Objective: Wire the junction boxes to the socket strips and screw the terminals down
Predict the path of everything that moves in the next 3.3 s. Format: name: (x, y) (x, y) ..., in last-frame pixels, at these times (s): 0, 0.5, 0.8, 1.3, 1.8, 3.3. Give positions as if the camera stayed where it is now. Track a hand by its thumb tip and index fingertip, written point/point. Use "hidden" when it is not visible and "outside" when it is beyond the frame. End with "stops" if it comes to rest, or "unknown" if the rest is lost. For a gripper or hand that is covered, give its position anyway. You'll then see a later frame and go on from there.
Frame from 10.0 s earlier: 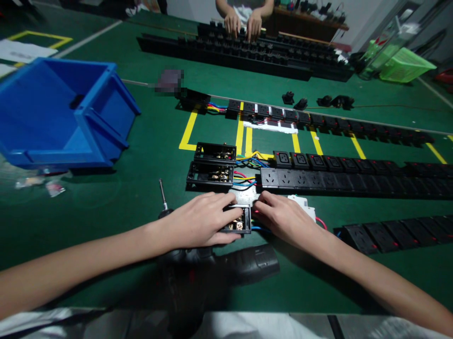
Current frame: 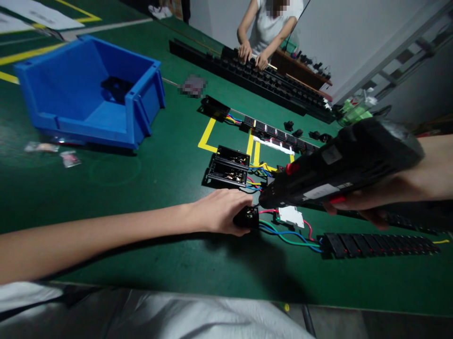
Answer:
black cordless drill: hidden hidden hidden (259, 308) (234, 280) (236, 272)
left hand: (247, 229)/(250, 211) (248, 228)/(249, 211) (250, 229)/(249, 210) (252, 231)/(256, 208) (246, 230)/(250, 219) (248, 231)/(255, 220)

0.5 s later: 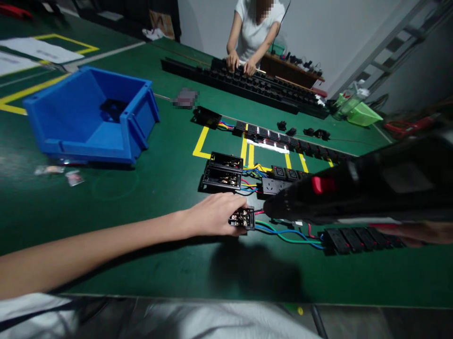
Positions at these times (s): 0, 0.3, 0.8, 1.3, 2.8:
black cordless drill: hidden hidden (258, 308) (231, 281) (234, 274)
left hand: (244, 230)/(244, 213) (246, 231)/(245, 212) (248, 232)/(251, 209) (242, 232)/(245, 221) (244, 232)/(251, 221)

